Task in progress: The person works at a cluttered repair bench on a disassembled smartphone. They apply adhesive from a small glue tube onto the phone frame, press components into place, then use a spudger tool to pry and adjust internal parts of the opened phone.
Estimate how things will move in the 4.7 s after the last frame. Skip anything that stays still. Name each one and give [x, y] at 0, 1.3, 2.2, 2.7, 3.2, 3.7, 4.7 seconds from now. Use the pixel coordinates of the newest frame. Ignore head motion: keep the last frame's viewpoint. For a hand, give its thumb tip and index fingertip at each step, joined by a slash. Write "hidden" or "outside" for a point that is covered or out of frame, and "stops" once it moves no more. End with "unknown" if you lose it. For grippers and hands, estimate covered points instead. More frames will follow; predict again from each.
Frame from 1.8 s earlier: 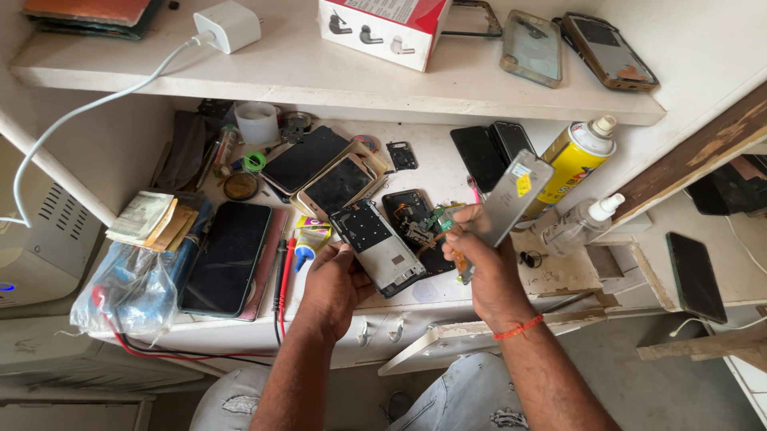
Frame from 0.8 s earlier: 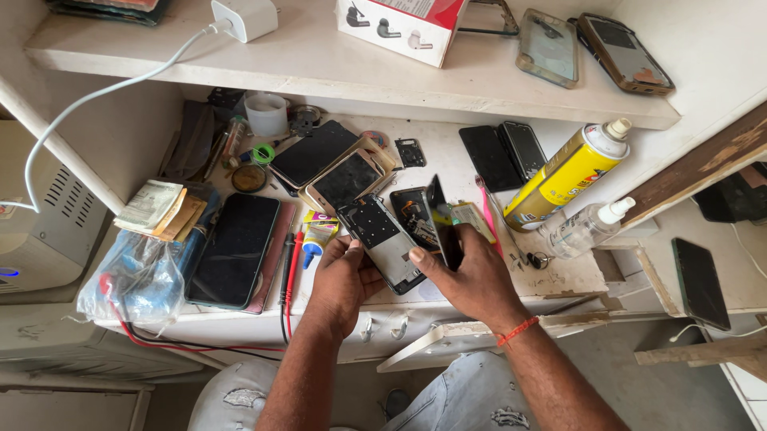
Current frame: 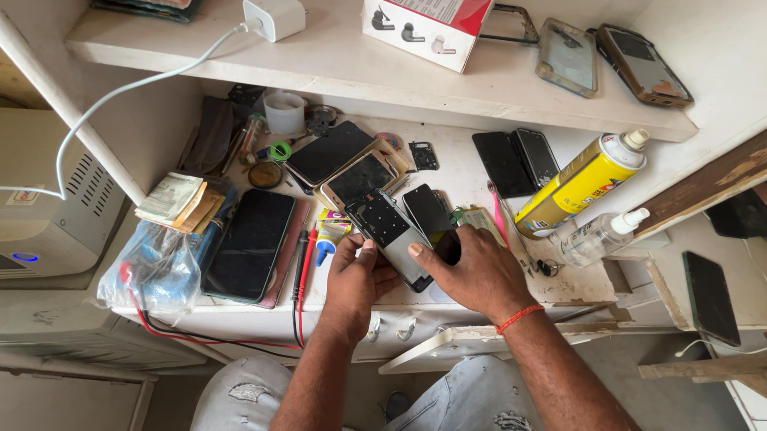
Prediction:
black phone display panel with silver back: [433, 223] [423, 213] [431, 232] [423, 234] [424, 238] [423, 241] [438, 262]
left hand: [369, 241]/[378, 241] [390, 245]/[402, 244] [399, 242]/[408, 248] [399, 244]/[407, 247] [407, 253]/[411, 254] [405, 252]/[408, 255] [407, 258]/[417, 254]
right hand: [413, 253]/[456, 248] [407, 234]/[438, 241] [421, 239]/[447, 262] [405, 243]/[437, 262] [405, 260]/[437, 255] [416, 274]/[445, 228] [431, 229]/[426, 192]

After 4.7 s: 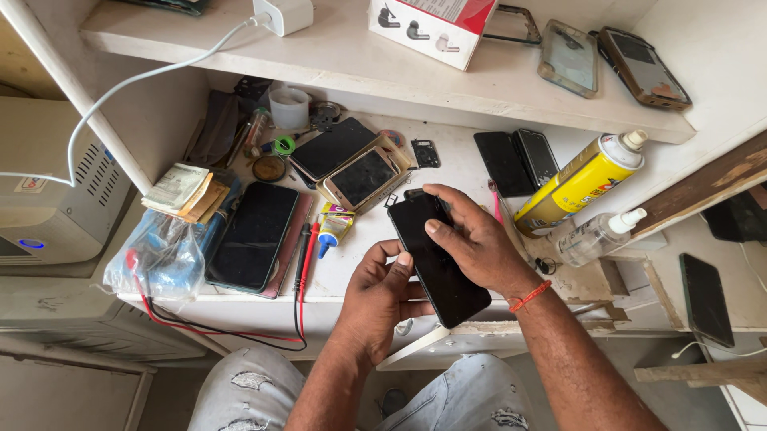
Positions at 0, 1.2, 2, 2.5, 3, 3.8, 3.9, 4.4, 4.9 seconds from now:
smartphone mid-frame with exposed internals: hidden hidden hidden [390, 257] [387, 269] [391, 281] [391, 282] [393, 278] [404, 280]
black phone display panel with silver back: [437, 259] [437, 272] [405, 246] hidden hidden hidden hidden hidden hidden
left hand: [408, 254]/[417, 251] [421, 273]/[419, 265] [395, 254]/[387, 244] [349, 246]/[391, 232] [337, 244]/[397, 238] [361, 256]/[407, 265] [365, 263]/[404, 266] [400, 264]/[408, 266] [406, 264]/[416, 266]
right hand: [431, 226]/[427, 190] [446, 219]/[444, 208] [451, 266]/[451, 279] [433, 305]/[438, 294] [419, 317]/[421, 276] [408, 311]/[402, 290] [414, 307]/[408, 292] [420, 306]/[414, 295] [417, 317]/[416, 310]

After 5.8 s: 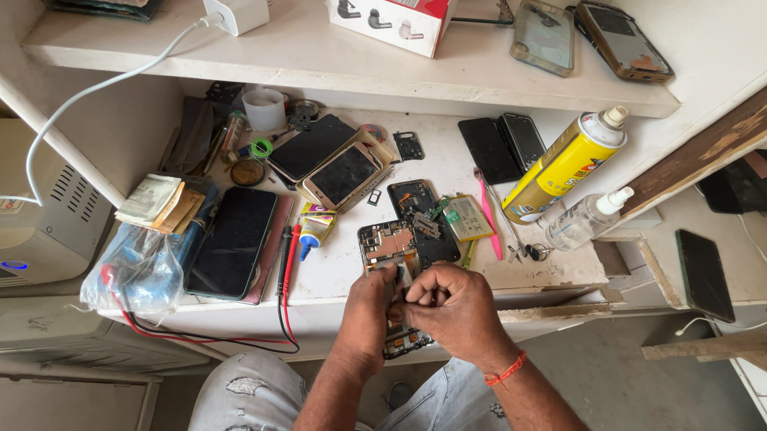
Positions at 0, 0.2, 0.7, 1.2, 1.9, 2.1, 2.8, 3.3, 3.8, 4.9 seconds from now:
smartphone mid-frame with exposed internals: [395, 285] [405, 294] [405, 291] [404, 293] [406, 295] [407, 298] [387, 294] [386, 286] [387, 286] hidden
left hand: [386, 267]/[402, 279] [383, 266]/[413, 265] [373, 258]/[417, 251] [360, 254]/[417, 255] [359, 252]/[422, 254] [360, 255]/[420, 255] [339, 252]/[405, 263] [333, 248]/[406, 249] [337, 253]/[407, 252] [370, 232]/[381, 241]
right hand: [402, 310]/[418, 305] [402, 300]/[430, 290] [399, 297]/[403, 261] [401, 299]/[401, 265] [401, 302]/[399, 267] [407, 294]/[405, 275] [400, 295]/[395, 288] [370, 361]/[389, 274] [359, 385]/[383, 268] [422, 250]/[418, 256]

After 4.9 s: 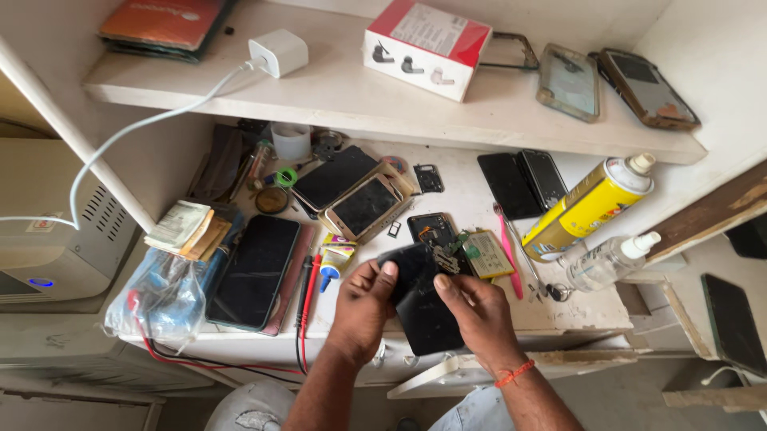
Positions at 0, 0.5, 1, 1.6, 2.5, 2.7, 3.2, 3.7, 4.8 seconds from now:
black phone display panel with silver back: [422, 298] [419, 310] [420, 294] [413, 270] [411, 240] [410, 237] [397, 250] [401, 265] [413, 306]
left hand: [389, 264]/[400, 273] [407, 268]/[413, 280] [397, 263]/[408, 261] [388, 260]/[394, 247] [409, 277]/[390, 239] [410, 284]/[383, 240] [381, 259]/[388, 246] [377, 254]/[389, 256] [377, 254]/[397, 256]
right hand: [441, 284]/[436, 290] [439, 268]/[432, 272] [436, 262]/[430, 267] [435, 265]/[428, 277] [435, 269]/[428, 272] [435, 270]/[428, 273] [438, 272]/[428, 277] [427, 265]/[436, 289] [404, 246]/[406, 250]

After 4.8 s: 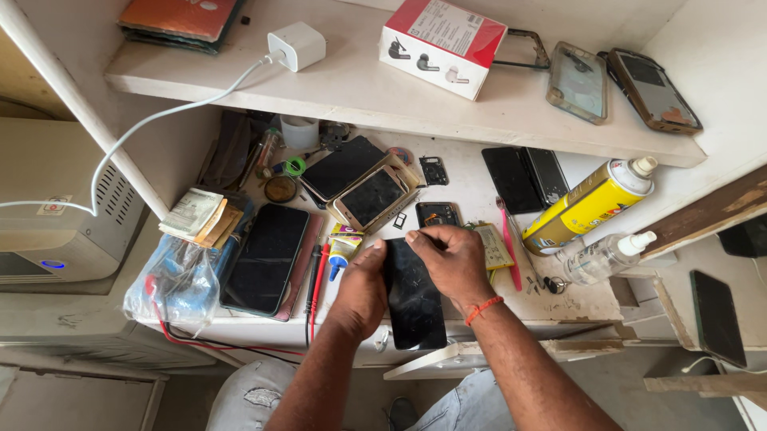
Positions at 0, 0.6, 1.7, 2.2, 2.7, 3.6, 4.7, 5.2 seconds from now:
smartphone mid-frame with exposed internals: hidden hidden hidden [398, 254] [392, 253] [399, 262] [401, 271] [401, 271]
black phone display panel with silver back: [415, 293] [429, 265] [435, 244] hidden hidden hidden hidden hidden
left hand: [380, 242]/[400, 245] [385, 243]/[406, 242] [411, 266]/[412, 244] [400, 266]/[402, 262] [408, 275]/[399, 256] [386, 295]/[383, 271] [386, 311]/[378, 268] [396, 324]/[381, 270]
right hand: [408, 235]/[409, 239] [444, 272]/[434, 272] [437, 282]/[445, 244] [425, 310]/[432, 271] [427, 298]/[420, 275] [433, 306]/[418, 271] [437, 298]/[431, 282] [466, 245]/[453, 230]

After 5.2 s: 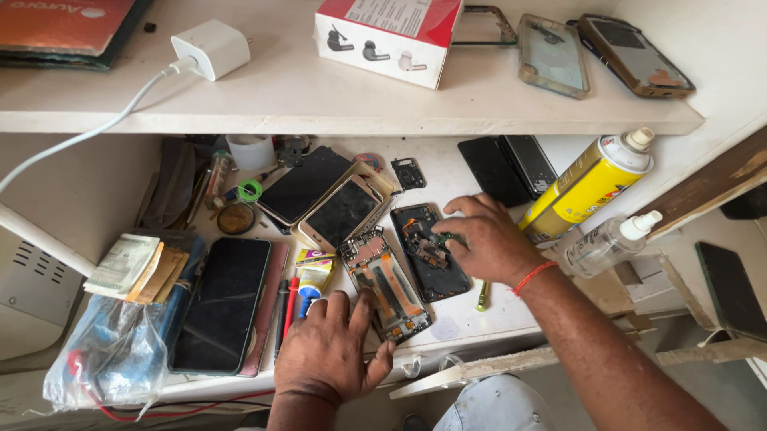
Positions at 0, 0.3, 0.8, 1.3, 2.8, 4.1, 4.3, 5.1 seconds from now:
small green circuit board: [446, 238] [484, 244] [426, 330] [409, 335] [403, 332] stops
left hand: [387, 346]/[364, 288] [392, 349]/[365, 290] [401, 360]/[363, 292] [409, 369]/[365, 286] [392, 350]/[361, 291] stops
right hand: [453, 247]/[438, 233] [482, 260]/[492, 225] [454, 317]/[441, 310] [430, 328]/[433, 317] [484, 288]/[483, 276] [449, 310]/[450, 285] [453, 310]/[456, 277] [387, 223]/[377, 211]

